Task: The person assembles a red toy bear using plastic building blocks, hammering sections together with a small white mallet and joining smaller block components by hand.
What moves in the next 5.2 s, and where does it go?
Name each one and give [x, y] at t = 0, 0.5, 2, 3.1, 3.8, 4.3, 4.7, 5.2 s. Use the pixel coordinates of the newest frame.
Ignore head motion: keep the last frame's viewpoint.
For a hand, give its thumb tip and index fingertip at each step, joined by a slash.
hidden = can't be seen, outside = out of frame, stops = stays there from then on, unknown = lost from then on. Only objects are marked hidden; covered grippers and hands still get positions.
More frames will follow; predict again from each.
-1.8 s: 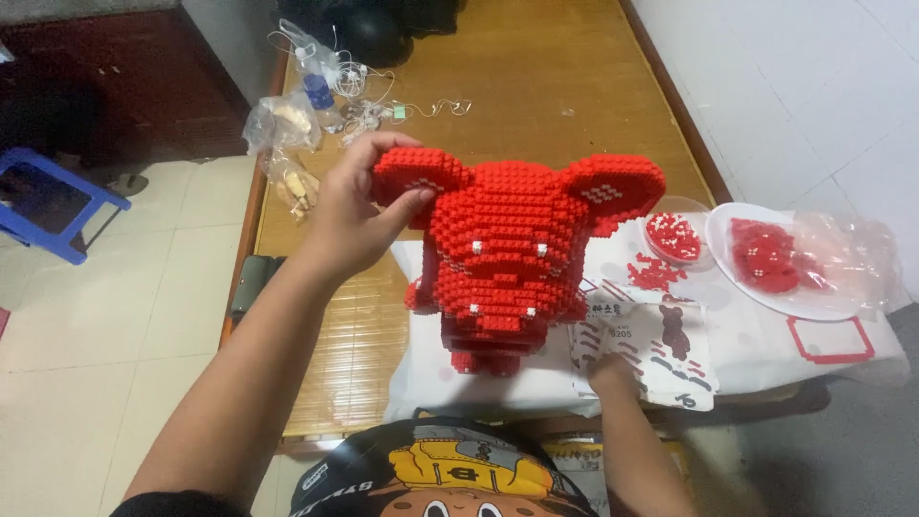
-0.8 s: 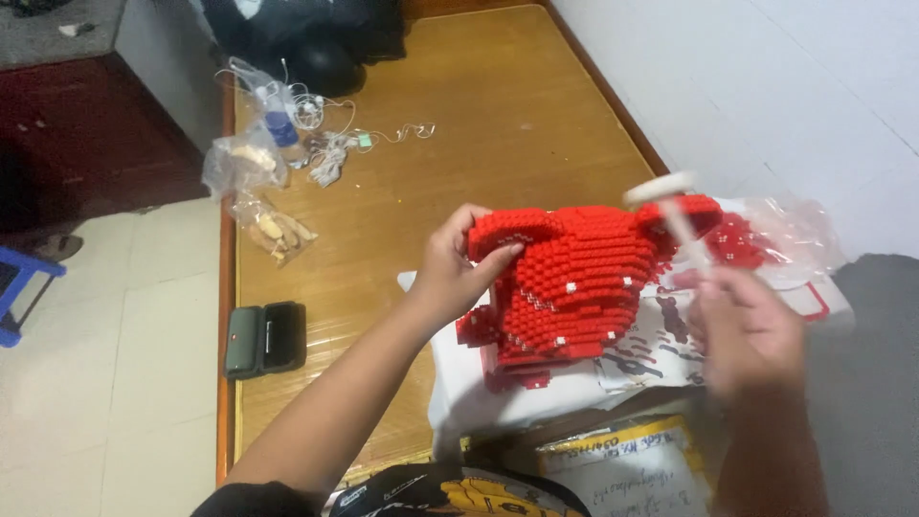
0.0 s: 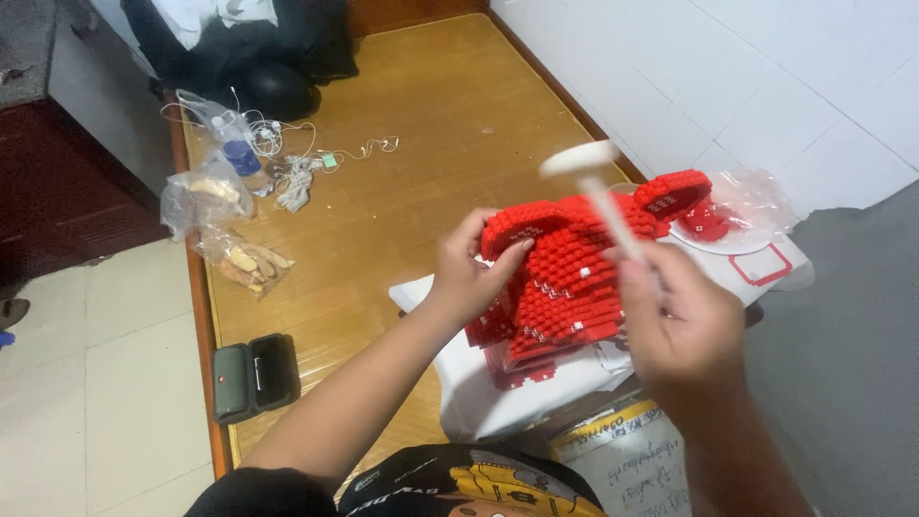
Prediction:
small white mallet: [603, 205] [572, 232] [639, 218] [638, 208] [629, 196] [664, 165] [824, 111] [749, 124]
left hand: [527, 243]/[515, 225] [527, 244]/[514, 226] [488, 217]/[511, 228] [487, 215]/[510, 228] [517, 202]/[514, 212] [486, 211]/[520, 223] [456, 217]/[497, 242] [502, 228]/[498, 209]
right hand: [629, 271]/[602, 261] [606, 283]/[588, 298] [639, 297]/[609, 297] [651, 282]/[623, 284] [687, 243]/[657, 260] [704, 219]/[674, 238] [815, 165]/[774, 186] [702, 168]/[703, 178]

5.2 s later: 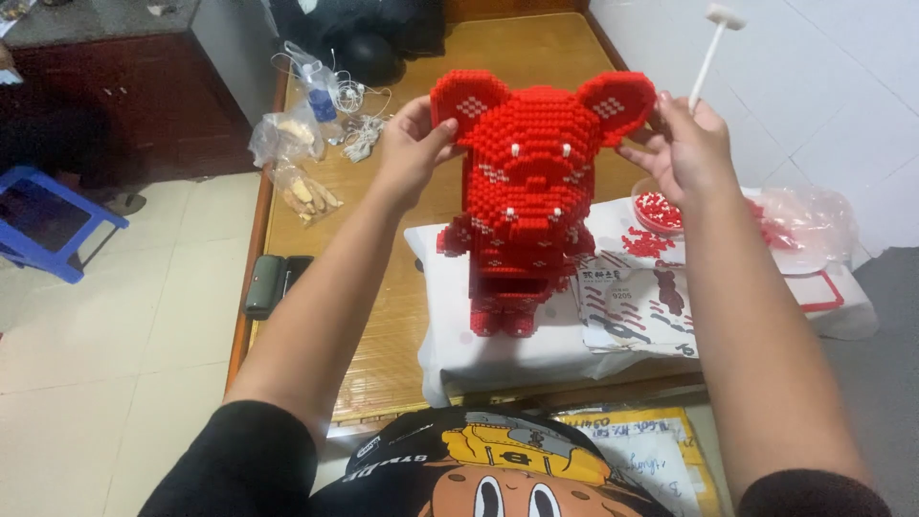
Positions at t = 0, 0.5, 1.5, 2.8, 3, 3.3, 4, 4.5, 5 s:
small white mallet: [709, 50] [705, 44] [657, 64] [578, 58] [584, 57] [603, 61] [656, 72] [710, 68] hidden
left hand: [455, 122]/[455, 106] [424, 75]/[457, 96] [479, 91]/[488, 110] [498, 73]/[488, 123] [503, 77]/[483, 121] [505, 78]/[491, 126] [503, 79]/[491, 129] [500, 88]/[489, 132] [497, 60]/[470, 86]
right hand: [660, 96]/[662, 109] [660, 85]/[656, 90] [624, 87]/[622, 111] [592, 83]/[600, 104] [590, 86]/[603, 106] [688, 15]/[666, 32] [718, 117]/[702, 152] [742, 133]/[716, 164] [659, 308]/[648, 318]

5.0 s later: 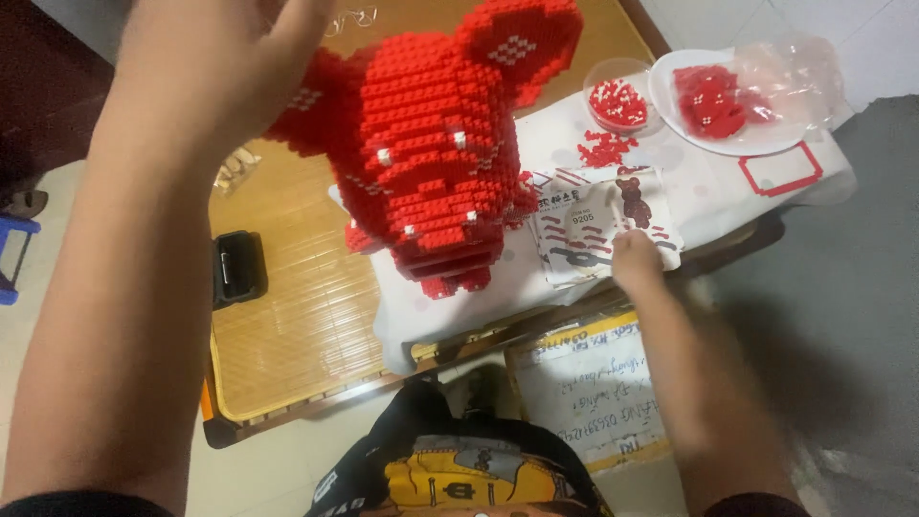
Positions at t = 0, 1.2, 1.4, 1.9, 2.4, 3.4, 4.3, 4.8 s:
tiny red brick: hidden [444, 409] [444, 409] [444, 409] [444, 409] hidden [551, 488] [574, 346]
left hand: outside/[288, 33] [271, 174]/[152, 165] [348, 346]/[343, 339] [416, 446]/[411, 438] [421, 447]/[416, 444] [477, 372]/[469, 371] [554, 499]/[547, 503] [474, 358]/[483, 326]
right hand: [622, 236]/[611, 247] [563, 339]/[564, 330] [539, 376]/[538, 367] [463, 478]/[465, 478] [463, 460]/[460, 459] [484, 420]/[488, 408] outside/[558, 492] [560, 371]/[577, 340]

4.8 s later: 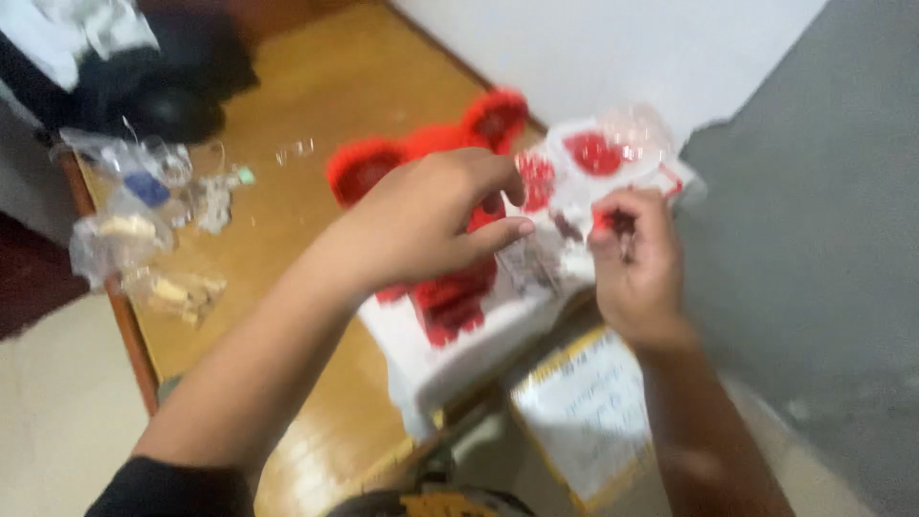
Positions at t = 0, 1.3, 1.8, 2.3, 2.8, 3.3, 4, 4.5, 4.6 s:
tiny red brick: [600, 224] [490, 113] [482, 120] hidden hidden hidden hidden hidden hidden
left hand: [522, 238]/[517, 213] [477, 123]/[468, 130] [478, 127]/[467, 124] [473, 133]/[461, 92] [381, 174]/[358, 149] [357, 186]/[347, 162] [495, 138]/[479, 95] [485, 135]/[471, 115] [490, 132]/[469, 112]
right hand: [602, 230]/[603, 210] [496, 114]/[490, 93] [494, 117]/[491, 106] [497, 115]/[496, 107] [499, 112]/[498, 107] [495, 114]/[492, 104] [526, 102]/[521, 89] [541, 238]/[537, 235] [528, 258]/[529, 257]

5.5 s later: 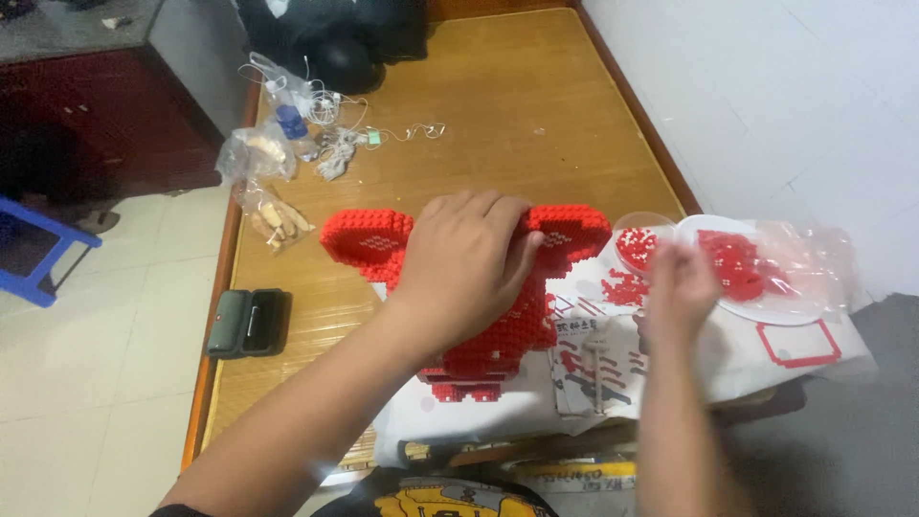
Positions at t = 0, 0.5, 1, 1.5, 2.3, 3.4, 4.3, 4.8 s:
strip of joined red blocks: hidden hidden hidden hidden hidden [638, 373] outside [619, 468]
left hand: [526, 239]/[521, 217] [558, 244]/[527, 229] [538, 241]/[533, 233] [532, 258]/[543, 228] [525, 270]/[539, 236] [564, 272]/[554, 238] outside [604, 465]/[608, 462]
right hand: [650, 266]/[651, 263] [580, 242]/[583, 210] [590, 232]/[596, 232] [579, 229]/[591, 213] [606, 241]/[593, 231] [629, 405]/[648, 349] outside [631, 480]/[627, 477]

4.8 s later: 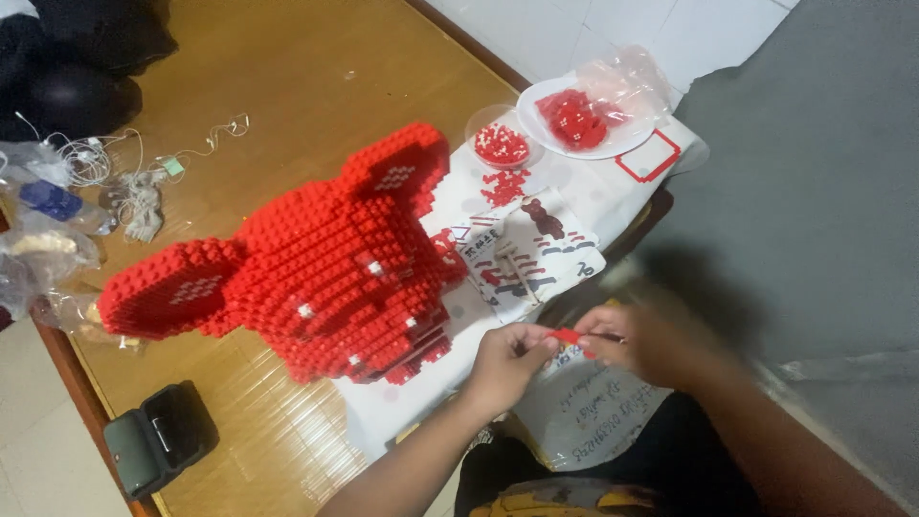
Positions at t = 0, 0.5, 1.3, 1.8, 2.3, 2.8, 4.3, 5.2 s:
strip of joined red blocks: [567, 337] [575, 314] [554, 190] [515, 192] [497, 193] [506, 199] [520, 205] [525, 206]
left hand: [554, 343]/[557, 338] [546, 321]/[554, 324] [543, 194]/[542, 196] [504, 191]/[510, 195] [487, 200]/[489, 199] [498, 205]/[501, 204] [508, 209]/[514, 213] [513, 209]/[518, 215]
right hand: [581, 340]/[577, 340] [588, 316]/[586, 314] [567, 188]/[557, 185] [520, 194]/[522, 196] [499, 196]/[500, 197] [506, 204]/[512, 204] [517, 206]/[519, 202] [529, 204]/[525, 203]

